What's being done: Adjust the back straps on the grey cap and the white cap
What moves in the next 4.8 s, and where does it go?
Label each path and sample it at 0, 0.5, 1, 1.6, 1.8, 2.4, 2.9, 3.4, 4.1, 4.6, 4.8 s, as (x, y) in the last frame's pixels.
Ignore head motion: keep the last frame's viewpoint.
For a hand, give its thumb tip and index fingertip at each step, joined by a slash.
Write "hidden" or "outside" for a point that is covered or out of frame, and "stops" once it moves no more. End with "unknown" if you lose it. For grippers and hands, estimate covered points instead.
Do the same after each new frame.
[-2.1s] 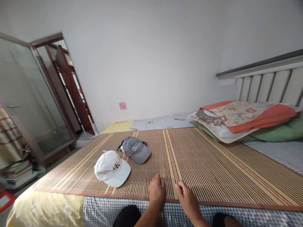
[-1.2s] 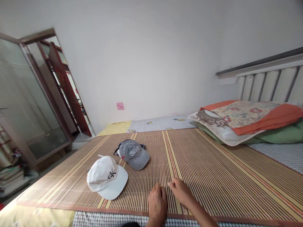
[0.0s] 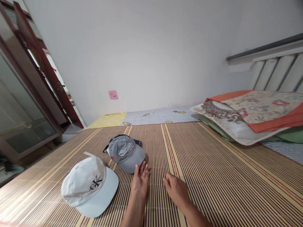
grey baseball cap: (126, 153) (128, 154) (165, 163) (169, 170) (168, 178) (170, 189) (170, 178) (160, 175) (171, 179) (173, 185) (173, 183)
left hand: (139, 165)/(141, 162) (140, 163)/(144, 166) (176, 181)/(183, 193) (146, 166)/(153, 168) (142, 165)/(149, 163) unknown
right hand: (165, 178)/(168, 184) (165, 177)/(168, 184) (178, 161)/(172, 168) (181, 163)/(177, 163) (181, 164)/(178, 165) (180, 168)/(176, 166) (184, 163)/(178, 160) (180, 172)/(175, 165) (188, 167)/(182, 164) (171, 174)/(170, 176) (179, 179)/(181, 181)

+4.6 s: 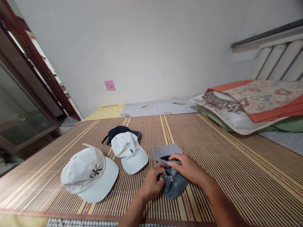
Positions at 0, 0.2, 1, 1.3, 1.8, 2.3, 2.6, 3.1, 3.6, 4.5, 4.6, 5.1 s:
grey baseball cap: (171, 173) (172, 171) (174, 171) (174, 173) (174, 175) (173, 174) (173, 176) (173, 177) (173, 178) (175, 179) stops
left hand: (163, 179)/(166, 182) (160, 174)/(162, 175) (161, 167)/(160, 172) (164, 171)/(163, 174) (165, 172)/(164, 173) (161, 167)/(162, 169) (161, 168)/(160, 170) (161, 168)/(160, 169) (161, 168)/(161, 170) (164, 171)/(163, 174) (164, 171)/(163, 174) (163, 167)/(164, 170)
right hand: (169, 163)/(169, 164) (178, 166)/(180, 169) (188, 147)/(190, 152) (177, 160)/(177, 164) (173, 168)/(172, 168) (169, 161)/(170, 165) (166, 164)/(166, 167) (165, 167)/(167, 171) (166, 169)/(169, 173) (166, 169)/(168, 172) (166, 169)/(169, 172) (166, 168)/(168, 168)

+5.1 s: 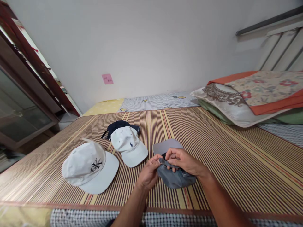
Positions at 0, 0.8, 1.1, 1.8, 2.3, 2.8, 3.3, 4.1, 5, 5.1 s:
left hand: (162, 160)/(163, 162) (166, 162)/(168, 162) (167, 163)/(167, 164) (172, 169)/(173, 166) (170, 165)/(168, 167) (170, 164)/(169, 167) (174, 170)/(172, 166) (174, 167)/(169, 165) stops
right hand: (165, 161)/(167, 160) (165, 162)/(164, 162) (167, 157)/(167, 159) (170, 159)/(168, 162) (174, 161)/(172, 162) (174, 164)/(171, 165) (173, 164)/(172, 165) (170, 156)/(171, 159) (174, 161)/(172, 163) (175, 160)/(174, 163)

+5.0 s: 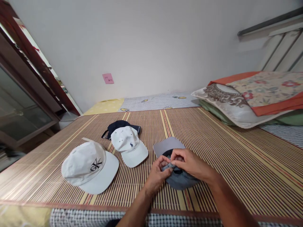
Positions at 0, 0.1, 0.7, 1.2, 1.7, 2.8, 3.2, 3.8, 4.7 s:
left hand: (176, 168)/(170, 164) (176, 168)/(170, 164) (173, 170)/(169, 170) (174, 171)/(171, 171) (173, 169)/(169, 169) (166, 160)/(169, 169) (168, 163)/(171, 169) (171, 167)/(170, 167) (170, 164)/(173, 167)
right hand: (175, 162)/(173, 164) (175, 161)/(175, 163) (174, 162)/(174, 164) (174, 162)/(173, 165) (171, 157)/(173, 160) (171, 160)/(171, 164) (171, 161)/(171, 164) (170, 159)/(171, 162) (172, 158)/(173, 164)

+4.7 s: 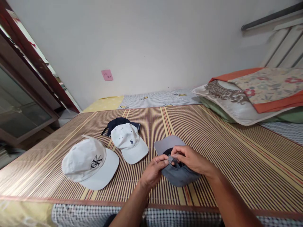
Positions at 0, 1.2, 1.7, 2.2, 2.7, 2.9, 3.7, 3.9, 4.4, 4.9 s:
left hand: (170, 160)/(173, 164) (169, 162)/(168, 168) (153, 164)/(164, 158) (157, 170)/(170, 169) (165, 168)/(173, 170) (164, 167)/(171, 167) (164, 161)/(162, 163) (165, 162)/(165, 163) (155, 177)/(162, 163) (160, 167)/(163, 167)
right hand: (173, 155)/(173, 160) (181, 144)/(181, 148) (194, 146)/(190, 145) (189, 156)/(194, 156) (193, 145)/(189, 144) (197, 147)/(188, 145) (191, 151)/(182, 148) (190, 154)/(183, 154) (197, 145)/(187, 138) (197, 155)/(189, 154)

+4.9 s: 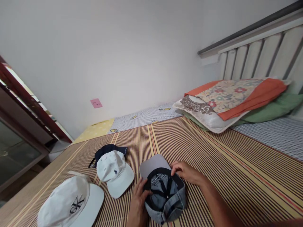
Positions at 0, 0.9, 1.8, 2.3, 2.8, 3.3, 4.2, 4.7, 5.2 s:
grey baseball cap: (164, 189) (164, 188) (162, 189) (174, 182) (174, 181) (171, 176) (172, 174) (173, 174) (172, 171)
left hand: (148, 196)/(152, 195) (160, 191)/(170, 193) (142, 196)/(148, 195) (153, 165)/(154, 162) (150, 163)/(154, 160) (152, 159)/(153, 157) (151, 168)/(150, 166) unknown
right hand: (180, 175)/(171, 177) (178, 172)/(172, 174) (173, 171)/(170, 172) (179, 155)/(175, 155) (181, 150)/(175, 151) unknown

